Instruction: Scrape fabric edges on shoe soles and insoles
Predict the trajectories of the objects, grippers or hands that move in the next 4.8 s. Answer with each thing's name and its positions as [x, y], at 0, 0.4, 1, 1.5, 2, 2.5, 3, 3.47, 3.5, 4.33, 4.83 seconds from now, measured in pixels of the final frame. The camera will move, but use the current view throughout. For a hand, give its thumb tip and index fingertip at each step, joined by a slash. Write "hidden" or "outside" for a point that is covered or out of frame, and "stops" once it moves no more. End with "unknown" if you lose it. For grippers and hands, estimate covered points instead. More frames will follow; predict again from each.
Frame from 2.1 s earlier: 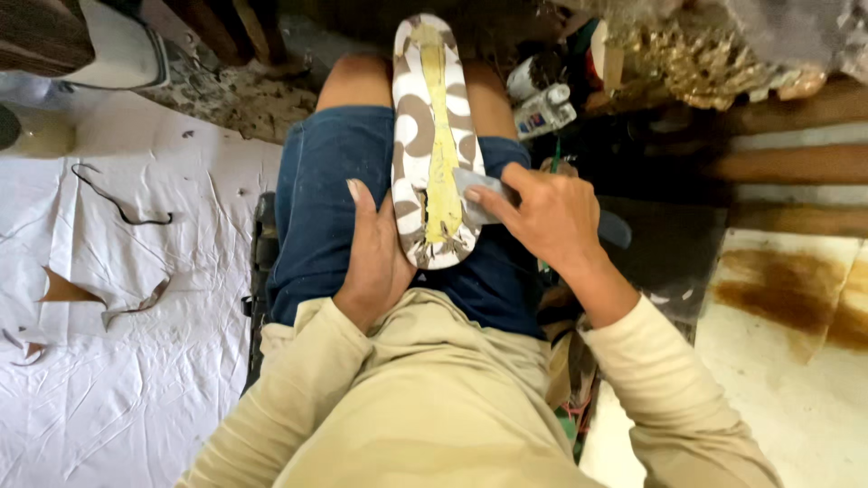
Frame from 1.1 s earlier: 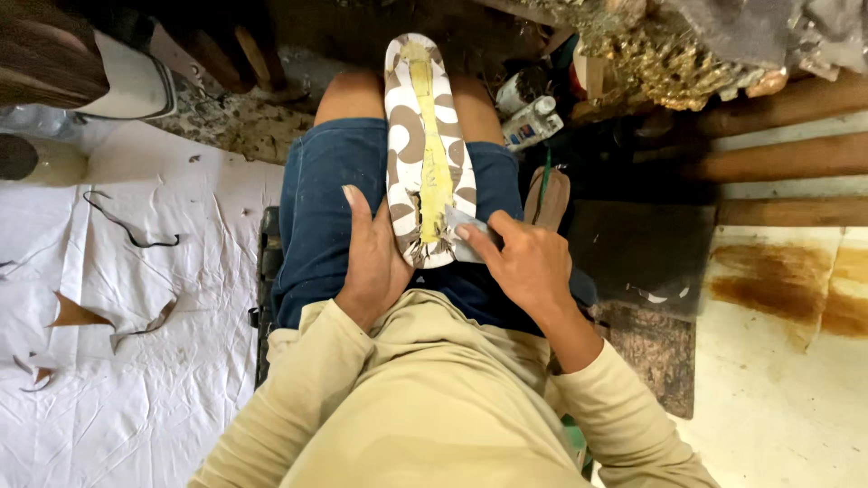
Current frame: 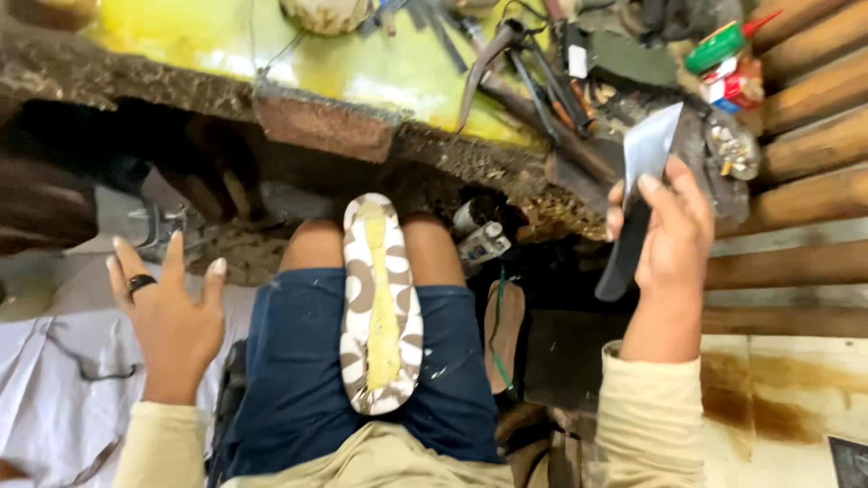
brown-and-white patterned shoe on wooden last: [380, 304] [382, 295] [380, 303] [385, 333] [374, 332] [373, 334] [384, 333] [381, 346] [383, 343] [385, 341] [368, 367]
wide-bladed knife with black handle: [639, 197] [644, 98] [607, 318] [412, 279] [380, 281] [386, 297] [389, 282] [479, 313] [481, 314] [504, 319] [658, 91]
left hand: [218, 266]/[178, 237] [386, 221]/[365, 198] [382, 204]/[391, 189] [307, 265]/[302, 241] [283, 268]/[304, 264] [276, 267]/[301, 279] [290, 257]/[294, 247] [335, 292]/[341, 263] [341, 296]/[343, 271] [325, 282]/[324, 263] [314, 334]/[327, 290]
right hand: [644, 181]/[644, 163] [632, 82]/[630, 104] [619, 306]/[615, 300] [388, 276]/[411, 276] [360, 277]/[391, 274] [361, 298]/[396, 289] [360, 288]/[392, 272] [489, 289]/[481, 311] [491, 295]/[483, 316] [509, 306]/[508, 301] [633, 95]/[660, 67]

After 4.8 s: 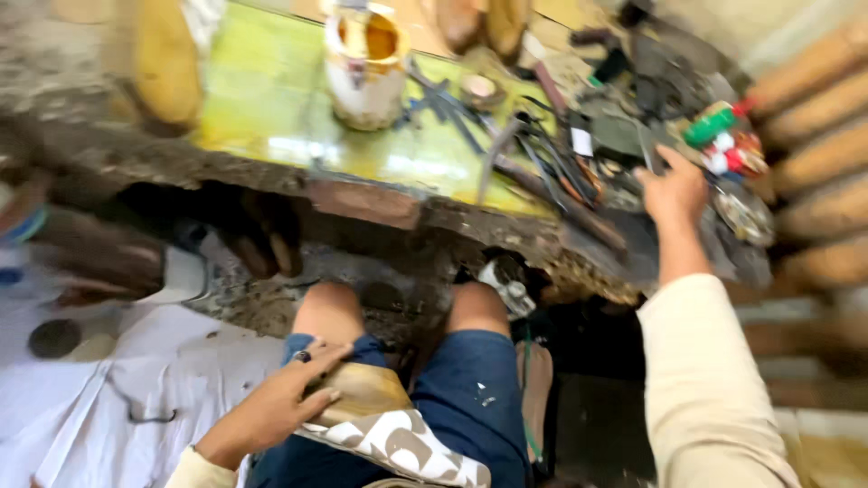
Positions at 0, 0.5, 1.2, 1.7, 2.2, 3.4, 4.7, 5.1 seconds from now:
brown-and-white patterned shoe on wooden last: [387, 427] [364, 442] [231, 58] [254, 48] stops
brown-and-white patterned shoe on wooden last: [174, 57] [174, 57] [174, 57] [174, 57] [174, 57] [174, 57] outside outside
white glue can with brush: [365, 68] [365, 68] [365, 68] [365, 68] [397, 62] [420, 75] stops
tan star-patterned shoe on wooden last: [458, 20] [458, 20] [458, 20] [458, 20] [458, 20] outside hidden hidden
left hand: [338, 392]/[352, 350] [321, 467]/[312, 426] [221, 83]/[174, 80] [366, 112]/[305, 39] [420, 103]/[364, 52] [331, 374]/[318, 339] outside [241, 80]/[137, 6]

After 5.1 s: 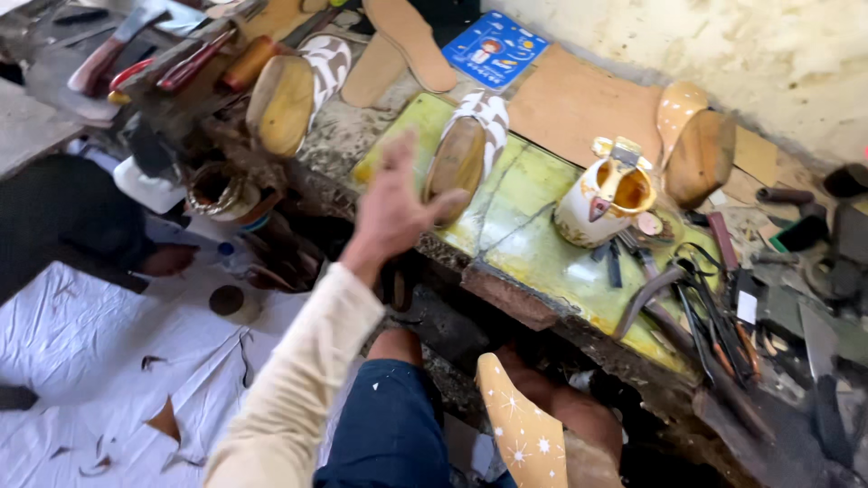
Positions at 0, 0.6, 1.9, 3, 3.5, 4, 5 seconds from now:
brown-and-white patterned shoe on wooden last: [465, 152] [348, 108] hidden hidden hidden hidden hidden
wide-bladed knife with black handle: [827, 382] [827, 382] [837, 373] [816, 354] [828, 351] outside outside
tan star-patterned shoe on wooden last: hidden hidden [494, 434] [495, 452] [502, 454] [494, 447] [498, 461]
left hand: [453, 188]/[403, 123] [337, 119]/[320, 106] [511, 365]/[510, 369] [498, 370]/[520, 382] [514, 380]/[526, 383] [492, 355]/[526, 378] [499, 378]/[526, 390]

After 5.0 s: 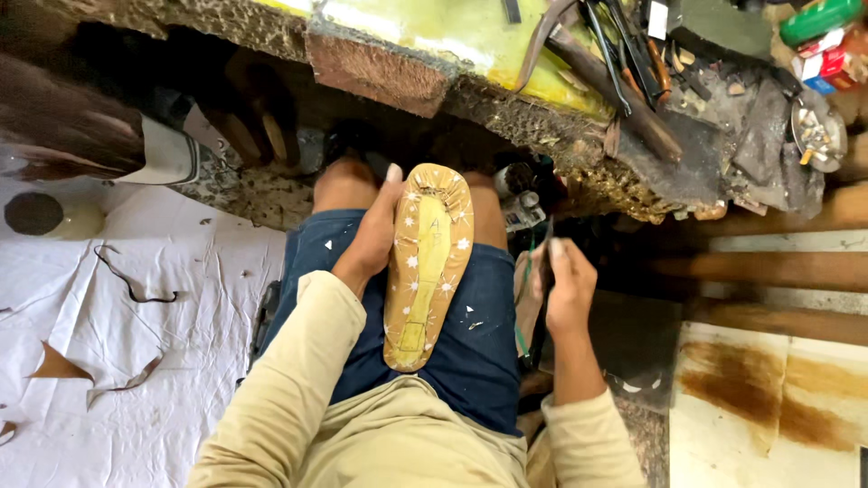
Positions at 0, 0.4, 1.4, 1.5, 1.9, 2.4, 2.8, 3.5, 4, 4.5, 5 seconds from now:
wide-bladed knife with black handle: [545, 278] [509, 170] [516, 204] [518, 213] [516, 252] [507, 161] [496, 162] [520, 230] [519, 275] [511, 284] [505, 293]
tan star-patterned shoe on wooden last: [427, 266] [434, 272] stops
left hand: [404, 178]/[441, 186] [420, 178]/[442, 204] [424, 182]/[440, 216] [424, 185]/[440, 218] [419, 184]/[436, 218] [430, 179]/[445, 211] [422, 178]/[435, 212] [427, 183]/[443, 216] [432, 183]/[447, 217] [430, 186]/[442, 223] [427, 186]/[440, 221]
right hand: [550, 247]/[534, 255] [469, 167]/[507, 163] [474, 203]/[510, 202] [476, 209]/[513, 208] [478, 239]/[516, 248] [469, 159]/[503, 155] [461, 159]/[493, 150] [481, 226]/[518, 228] [485, 260]/[520, 272] [482, 269]/[517, 278] [477, 276]/[511, 289]

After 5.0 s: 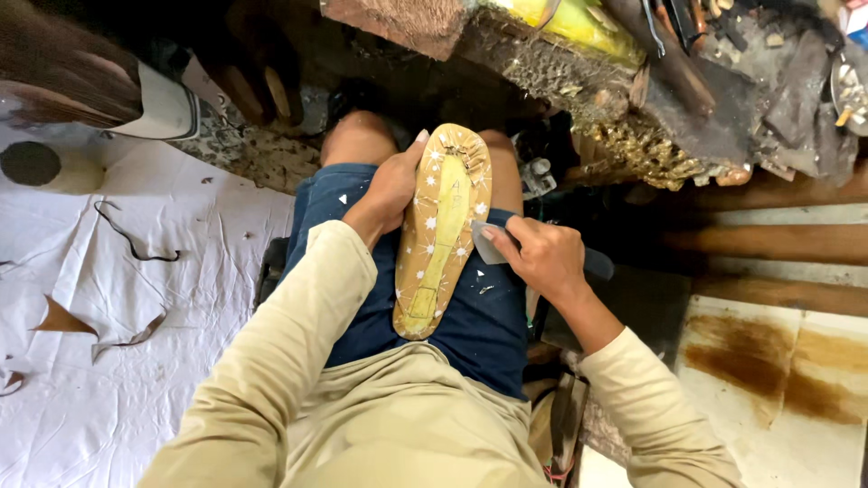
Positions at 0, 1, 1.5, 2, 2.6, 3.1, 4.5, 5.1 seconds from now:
wide-bladed knife with black handle: [515, 248] [745, 147] [792, 31] [701, 264] [527, 199] [501, 234] [550, 225] [535, 217]
left hand: [438, 130]/[450, 171] [447, 153]/[444, 140] [437, 161]/[443, 150] [428, 147]/[433, 146] [404, 113]/[446, 130] [405, 123]/[447, 142] [441, 134]/[444, 107] [421, 138]/[427, 128]
right hand: [487, 230]/[522, 245] [698, 138]/[707, 132] [775, 11]/[787, 9] [678, 245]/[673, 225] [489, 180]/[515, 201] [473, 223]/[510, 239] [558, 197]/[533, 214] [539, 197]/[517, 214]

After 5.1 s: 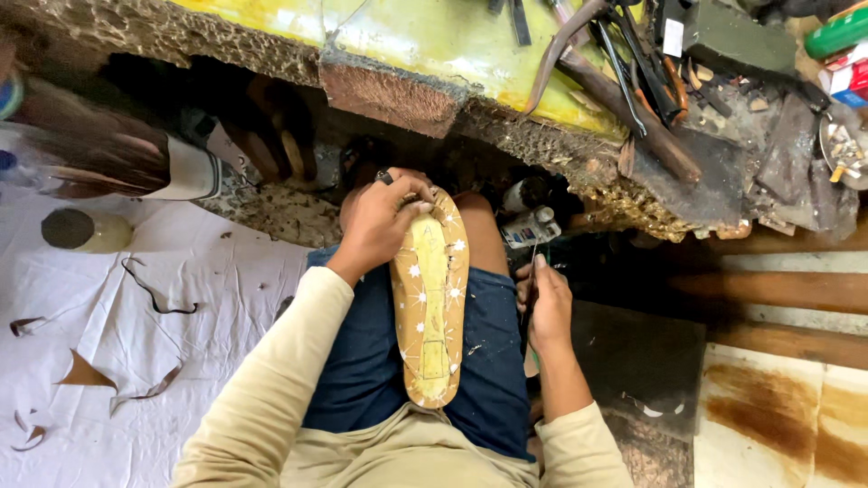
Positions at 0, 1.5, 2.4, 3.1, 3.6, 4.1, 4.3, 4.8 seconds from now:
wide-bladed knife with black handle: [530, 296] [798, 85] [798, 85] [798, 85] [798, 85] [765, 86] [847, 108] [536, 253]
tan star-patterned shoe on wooden last: [431, 296] [440, 284] [460, 302] [416, 298] [416, 301] [450, 278] [441, 272] [436, 272]
black metal pincers: [629, 75] [626, 33] [512, 258] [590, 201] [678, 82] [677, 100] stops
left hand: [424, 209]/[429, 200] [425, 231]/[416, 173] [469, 276]/[449, 188] [409, 260]/[387, 193] [394, 256]/[419, 197] [462, 222]/[480, 195] [448, 217]/[444, 217] [432, 228]/[433, 226]
right hand: [540, 258]/[520, 274] [622, 56]/[632, 68] [528, 284]/[527, 273] [571, 221]/[569, 253] [700, 77]/[708, 68] [737, 95]/[754, 89] [801, 122]/[811, 120] [539, 266]/[548, 252]

